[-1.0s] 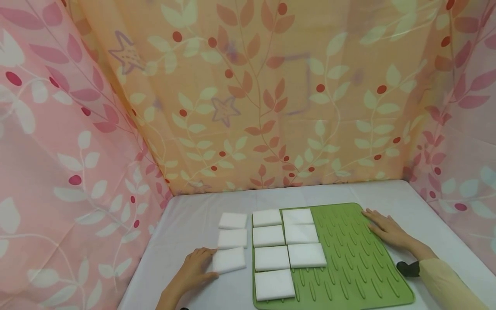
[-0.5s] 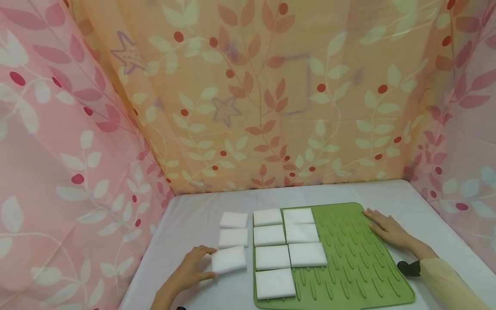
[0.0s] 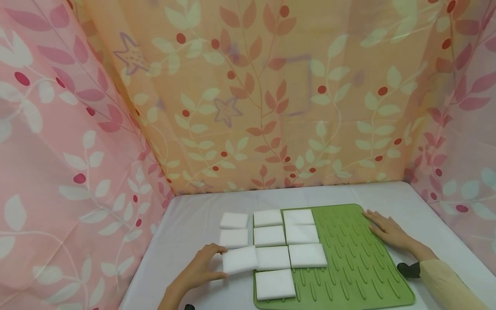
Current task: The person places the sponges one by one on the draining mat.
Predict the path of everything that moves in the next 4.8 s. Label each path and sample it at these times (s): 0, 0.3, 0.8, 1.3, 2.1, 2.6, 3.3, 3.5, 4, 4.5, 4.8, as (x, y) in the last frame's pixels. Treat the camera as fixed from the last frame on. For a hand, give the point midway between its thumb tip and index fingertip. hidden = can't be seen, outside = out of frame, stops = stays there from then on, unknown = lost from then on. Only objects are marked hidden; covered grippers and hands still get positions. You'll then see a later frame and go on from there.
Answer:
white rectangular sponge: (239, 260) (249, 260) (269, 264) (287, 267) (309, 276) (315, 279) stops
left hand: (226, 266) (235, 265) (256, 268) (273, 272) (295, 279) (303, 283) (303, 284) (301, 282) (278, 260) (245, 245) (233, 242)

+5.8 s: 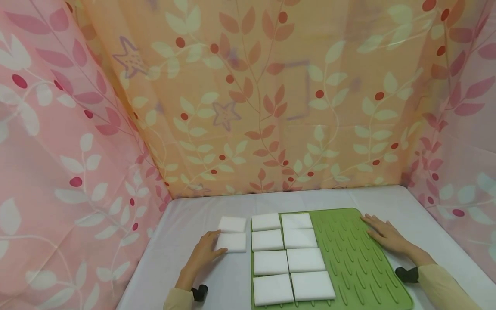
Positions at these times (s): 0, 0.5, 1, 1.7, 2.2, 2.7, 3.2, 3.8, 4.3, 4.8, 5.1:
white rectangular sponge: (231, 242) (231, 243) (232, 242) (232, 238) (244, 232) (258, 231) (271, 229) (287, 228) (299, 226) (314, 228) (326, 230)
left hand: (222, 242) (221, 246) (221, 246) (221, 244) (234, 239) (247, 237) (261, 234) (277, 232) (289, 231) (303, 233) (314, 233)

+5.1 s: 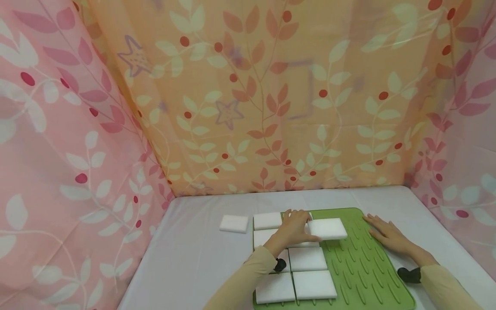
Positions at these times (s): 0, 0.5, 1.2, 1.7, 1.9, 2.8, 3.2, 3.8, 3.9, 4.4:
white rectangular sponge: (328, 229) (338, 230) (340, 235) stops
left hand: (316, 232) (327, 232) (330, 235) (323, 232) (314, 227) (262, 218) (245, 221) (232, 223) (230, 223) (227, 224)

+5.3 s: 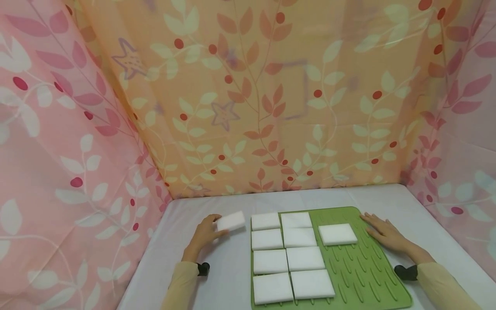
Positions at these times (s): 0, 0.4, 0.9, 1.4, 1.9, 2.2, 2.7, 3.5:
white rectangular sponge: (230, 222) (234, 221) (241, 221) (257, 227) (274, 229) (289, 234) (314, 241) hidden
left hand: (223, 226) (227, 225) (236, 226) (250, 230) (270, 233) (284, 236) (306, 243) unknown

